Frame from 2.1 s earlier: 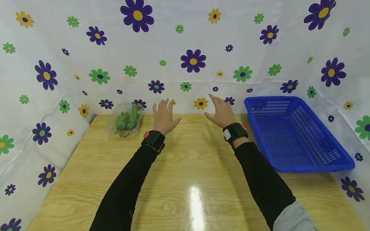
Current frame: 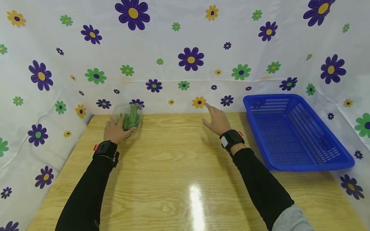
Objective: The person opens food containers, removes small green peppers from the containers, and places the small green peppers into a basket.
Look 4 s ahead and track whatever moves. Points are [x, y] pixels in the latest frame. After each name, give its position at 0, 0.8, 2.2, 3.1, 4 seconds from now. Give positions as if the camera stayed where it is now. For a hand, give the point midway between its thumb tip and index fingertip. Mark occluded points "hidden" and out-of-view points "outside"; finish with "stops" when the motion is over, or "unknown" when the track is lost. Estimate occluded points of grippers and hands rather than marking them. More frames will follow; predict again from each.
clear plastic clamshell container of green peppers: [128, 119] [162, 125] [202, 139] [205, 141] [206, 141]
plump green pepper with curved stem: hidden [159, 123] [201, 133] [203, 136] [204, 137]
left hand: [128, 121] [154, 128] [185, 139] [182, 154] [182, 152]
right hand: [197, 111] [191, 119] [207, 142] [201, 149] [184, 154]

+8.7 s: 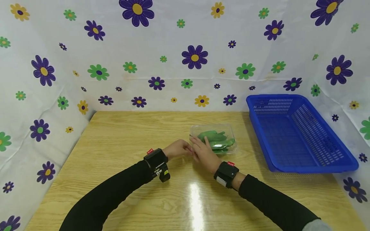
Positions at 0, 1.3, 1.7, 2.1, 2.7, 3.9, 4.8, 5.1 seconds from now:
clear plastic clamshell container of green peppers: [213, 139] [213, 139] [213, 138] [215, 140] [217, 138] [215, 139] [211, 139] [198, 136]
plump green pepper with curved stem: [210, 135] [210, 135] [210, 134] [212, 136] [215, 135] [213, 135] [209, 133] [195, 131]
left hand: [187, 151] [187, 152] [186, 148] [184, 148] [187, 149] [191, 142] [188, 139] [179, 138]
right hand: [188, 150] [186, 148] [186, 146] [185, 147] [187, 145] [207, 146] [223, 151] [213, 150]

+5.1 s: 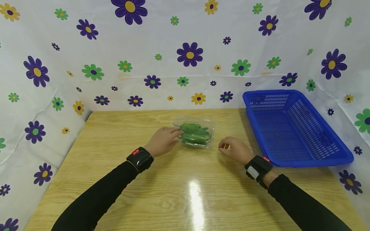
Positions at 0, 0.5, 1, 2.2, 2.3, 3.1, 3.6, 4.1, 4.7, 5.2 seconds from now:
clear plastic clamshell container of green peppers: [195, 133] [190, 131] [187, 131] stops
left hand: [176, 136] [199, 141] [198, 142] [199, 142] [199, 141] [198, 142] [196, 143] [196, 144] [190, 147] [190, 144]
right hand: [211, 147] [204, 142] [200, 144] [198, 145] [198, 144] [199, 145] [199, 145] [198, 143] [192, 141] [193, 140]

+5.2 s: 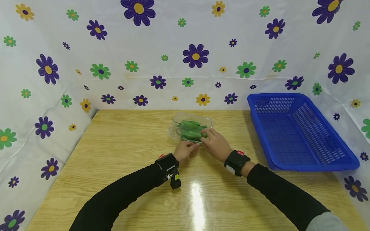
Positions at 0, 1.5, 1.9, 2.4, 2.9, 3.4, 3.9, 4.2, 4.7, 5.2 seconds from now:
clear plastic clamshell container of green peppers: [191, 130] [192, 129] [193, 129] [194, 129] [194, 130] [195, 129] [200, 133] [205, 138] [207, 142] [208, 143]
plump green pepper with curved stem: [191, 125] [192, 124] [192, 125] [193, 126] [194, 127] [195, 127] [199, 132] [204, 138] [207, 141] [207, 141]
left hand: [193, 145] [193, 140] [193, 140] [194, 140] [186, 143] [170, 124] [174, 133] [178, 139] [180, 142] [186, 152]
right hand: [196, 141] [196, 136] [196, 137] [198, 127] [204, 112] [207, 100] [212, 105] [213, 114] [214, 119] [211, 121]

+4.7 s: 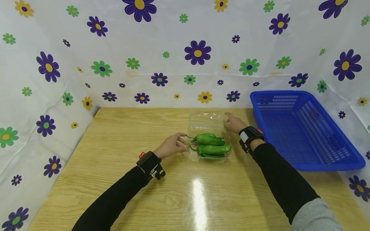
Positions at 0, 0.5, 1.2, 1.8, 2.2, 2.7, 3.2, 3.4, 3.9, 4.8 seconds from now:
plump green pepper with curved stem: [209, 139] [209, 139] [208, 139] [206, 139] [204, 139] [204, 138] [205, 127] [209, 118] [244, 100] [281, 108]
left hand: [182, 140] [188, 151] [188, 155] stops
right hand: [216, 117] [213, 119] [207, 134] [200, 137] [196, 138] [195, 136] [196, 126] [200, 119] [233, 102] [268, 108]

